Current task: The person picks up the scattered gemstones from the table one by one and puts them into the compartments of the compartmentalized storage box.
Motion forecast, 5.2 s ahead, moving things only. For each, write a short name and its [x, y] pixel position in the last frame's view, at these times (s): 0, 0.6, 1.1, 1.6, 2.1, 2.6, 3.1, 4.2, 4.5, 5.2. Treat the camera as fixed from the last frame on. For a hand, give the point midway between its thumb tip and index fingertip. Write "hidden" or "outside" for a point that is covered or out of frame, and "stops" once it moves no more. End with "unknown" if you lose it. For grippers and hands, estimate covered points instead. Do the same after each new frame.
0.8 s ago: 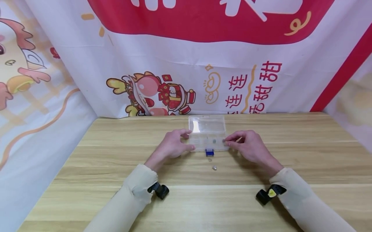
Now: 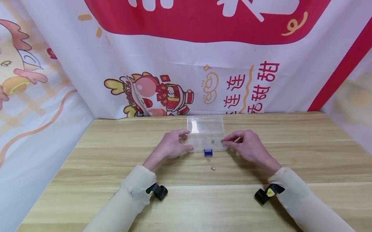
silvery gemstone: [213, 168] [213, 168] [213, 168] [213, 168] [213, 168] [212, 167] [214, 157] [213, 142] stops
right hand: [222, 143] [222, 143] [221, 142] [212, 156] [209, 167] [210, 169] [212, 158] [211, 142] [210, 143] [212, 140]

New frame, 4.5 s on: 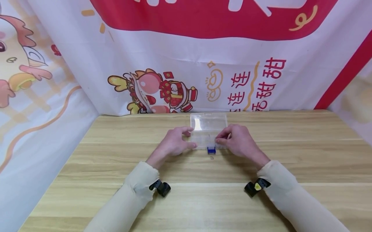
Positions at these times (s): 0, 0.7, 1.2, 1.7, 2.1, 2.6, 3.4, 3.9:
small pale gemstone: [212, 158] [212, 158] [212, 158] [212, 158] [212, 158] [212, 159] [214, 142] [207, 139]
right hand: [213, 141] [216, 138] [229, 128] [212, 146] [208, 159] [209, 161] [211, 142] [204, 139]

